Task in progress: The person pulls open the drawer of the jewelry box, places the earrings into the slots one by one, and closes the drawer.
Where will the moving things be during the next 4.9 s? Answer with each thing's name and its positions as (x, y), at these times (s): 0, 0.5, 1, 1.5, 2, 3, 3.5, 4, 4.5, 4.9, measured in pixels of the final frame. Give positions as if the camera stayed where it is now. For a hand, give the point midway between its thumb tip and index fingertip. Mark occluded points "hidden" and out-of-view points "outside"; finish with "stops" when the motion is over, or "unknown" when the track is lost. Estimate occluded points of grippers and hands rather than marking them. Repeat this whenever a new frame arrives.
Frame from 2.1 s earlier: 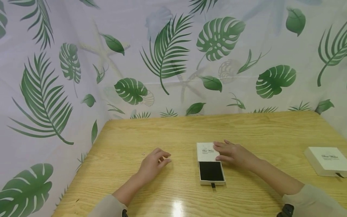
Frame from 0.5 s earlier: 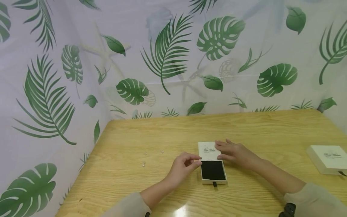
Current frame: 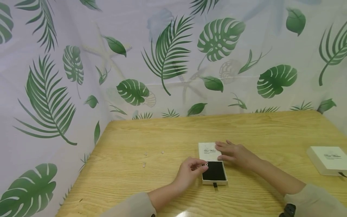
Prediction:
silver earring: (207, 165) (211, 166) (216, 166) (217, 168) stops
left hand: (210, 161) (216, 162) (220, 162) (220, 163) (220, 164) (214, 162) (203, 158) (194, 154) (186, 149) (176, 145)

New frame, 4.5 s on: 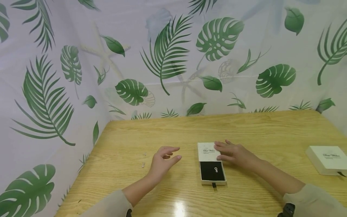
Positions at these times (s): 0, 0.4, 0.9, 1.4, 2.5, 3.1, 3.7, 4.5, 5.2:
silver earring: (143, 165) (143, 165) (143, 165) (143, 165) (143, 165) (143, 165) (143, 166) (145, 165) (152, 168)
left hand: (185, 149) (175, 146) (165, 147) (161, 155) (153, 161) (153, 161) (153, 161) (154, 162) (160, 164)

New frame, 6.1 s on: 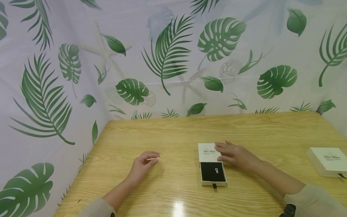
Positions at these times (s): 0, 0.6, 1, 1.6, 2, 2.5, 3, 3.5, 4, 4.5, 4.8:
silver earring: (158, 157) (171, 156) (182, 158) (200, 159) (207, 165) (208, 166) (208, 169) stops
left hand: (165, 154) (177, 153) (188, 154) (205, 154) (211, 160) (212, 161) (212, 164) (211, 167) (211, 164) stops

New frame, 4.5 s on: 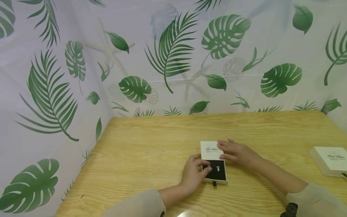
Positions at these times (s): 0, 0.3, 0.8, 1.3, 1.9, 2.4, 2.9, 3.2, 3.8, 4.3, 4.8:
left hand: (213, 161) (213, 162) (214, 163) (214, 164) (216, 158) (214, 164) (215, 173) (217, 179) (223, 181) (225, 179) (225, 178)

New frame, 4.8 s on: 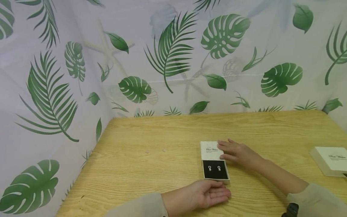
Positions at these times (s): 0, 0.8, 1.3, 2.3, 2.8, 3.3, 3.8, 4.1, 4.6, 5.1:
small white jewelry box with drawer: (214, 160) (214, 160) (213, 159) (213, 158) (213, 157) (213, 156) (213, 155) stops
left hand: (225, 178) (225, 177) (224, 174) (223, 171) (223, 169) (223, 167) (223, 165) (222, 163) (221, 160) (222, 159)

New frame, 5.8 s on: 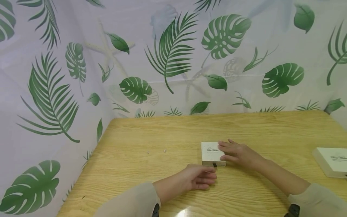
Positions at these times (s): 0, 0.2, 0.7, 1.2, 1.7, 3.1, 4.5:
small white jewelry box with drawer: (213, 153) (213, 153) (213, 153) (214, 153) (214, 153) (213, 140) (209, 125)
left hand: (216, 164) (216, 163) (211, 154) (210, 151) (209, 152) (209, 138) (206, 123)
right hand: (222, 149) (222, 149) (222, 149) (222, 149) (222, 151) (220, 137) (217, 124)

